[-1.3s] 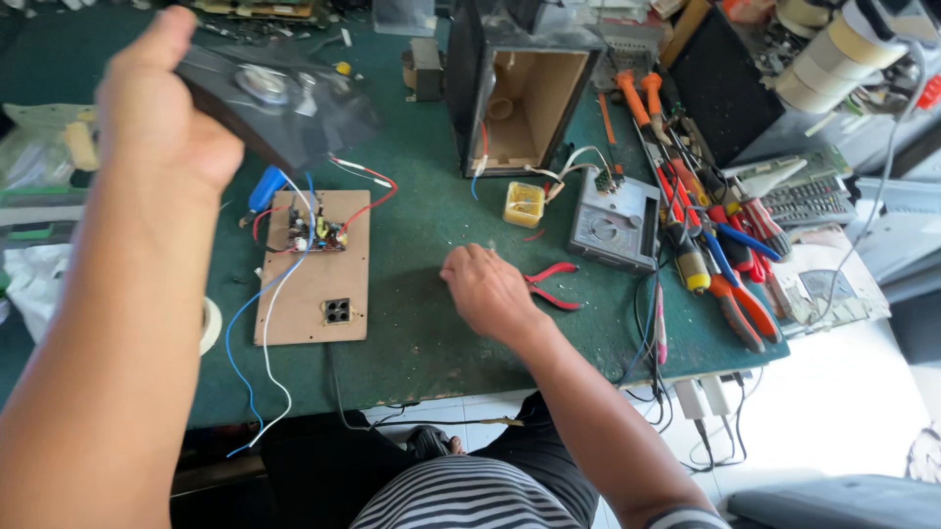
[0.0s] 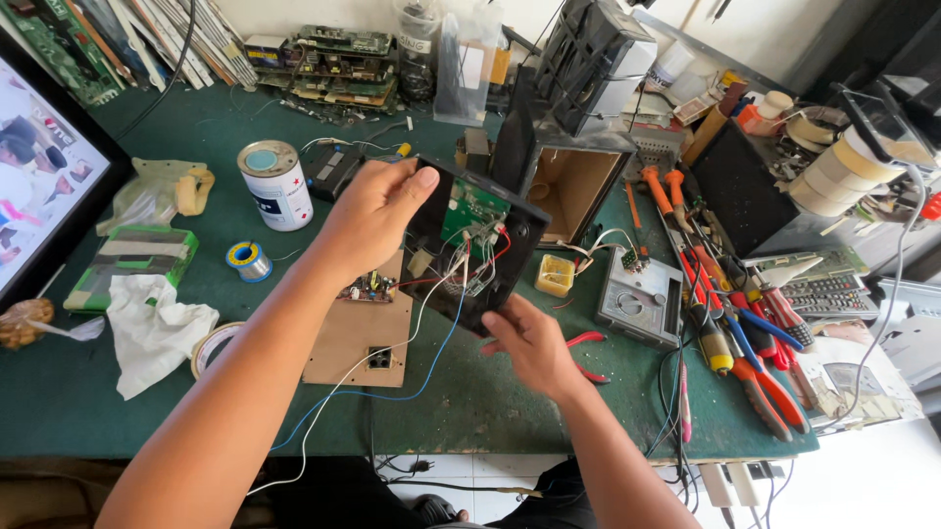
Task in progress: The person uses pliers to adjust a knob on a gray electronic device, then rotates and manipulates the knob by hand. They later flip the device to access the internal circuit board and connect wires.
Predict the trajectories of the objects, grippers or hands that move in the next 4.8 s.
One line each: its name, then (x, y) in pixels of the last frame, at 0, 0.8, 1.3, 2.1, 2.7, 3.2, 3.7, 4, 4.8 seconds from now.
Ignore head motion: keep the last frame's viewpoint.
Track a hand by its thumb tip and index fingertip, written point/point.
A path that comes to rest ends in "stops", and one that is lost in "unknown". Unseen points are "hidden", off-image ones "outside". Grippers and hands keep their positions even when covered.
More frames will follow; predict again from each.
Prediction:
black plastic panel with green circuit board: (470, 242) (491, 244) (505, 250) (537, 212) (471, 215) (470, 227) (446, 229) (434, 222) (434, 234)
brown wooden panel with power circuit: (360, 323) (360, 323) (360, 323) (406, 351) (488, 410) stops
red and black power wire: (422, 281) (422, 281) (422, 281) (422, 281) (422, 281) (422, 281) (529, 282) (508, 263) (519, 270)
left hand: (427, 171)/(423, 209) (467, 155)/(473, 163) (338, 313)/(318, 291) (367, 353)/(349, 323) (453, 445)/(426, 395) (386, 293)/(366, 262) (403, 191)/(417, 183) (386, 202)/(396, 188) (388, 229)/(393, 216)
right hand: (489, 319)/(481, 308) (502, 338)/(508, 300) (519, 313)/(523, 294) (564, 291)/(569, 271) (508, 272)/(505, 269) (499, 287)/(499, 275) (511, 283)/(506, 256) (506, 287)/(500, 265) (512, 273)/(509, 258)

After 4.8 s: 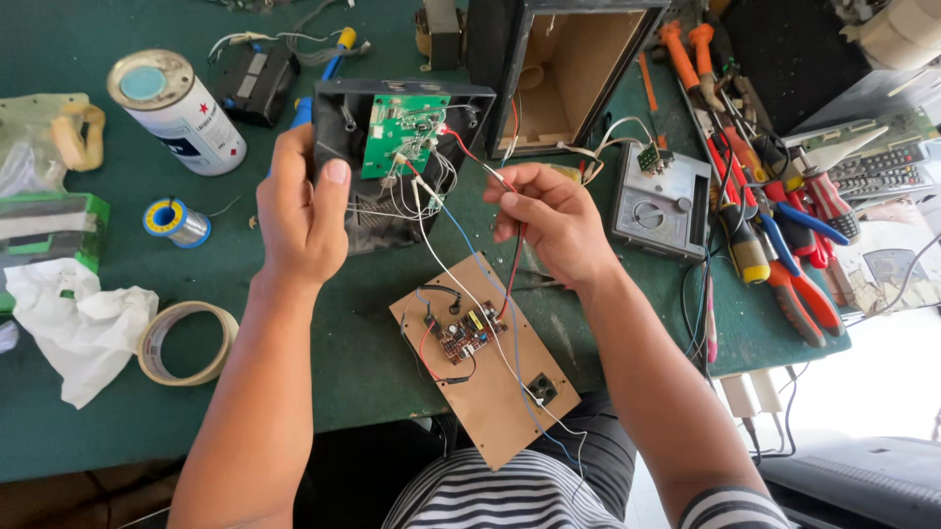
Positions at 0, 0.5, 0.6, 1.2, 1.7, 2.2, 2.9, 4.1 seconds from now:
black plastic panel with green circuit board: (394, 165) (380, 174) (382, 166) (388, 167) (379, 175) (378, 177) (374, 176) (350, 174)
red and black power wire: (519, 235) (515, 261) (514, 263) (515, 263) (508, 282) (507, 277) (503, 278) (544, 275)
left hand: (328, 167)/(332, 145) (352, 154)/(329, 153) (352, 153)/(328, 147) (355, 161)/(335, 120) (377, 165)/(329, 132) (373, 160)/(325, 140) (368, 159)/(325, 142) (335, 144)/(285, 109)
right hand: (505, 200)/(498, 180) (455, 165)/(452, 146) (455, 159)/(451, 142) (448, 155)/(449, 139) (431, 143)/(444, 131) (432, 142)/(440, 139) (437, 140)/(438, 138) (598, 207)/(590, 197)

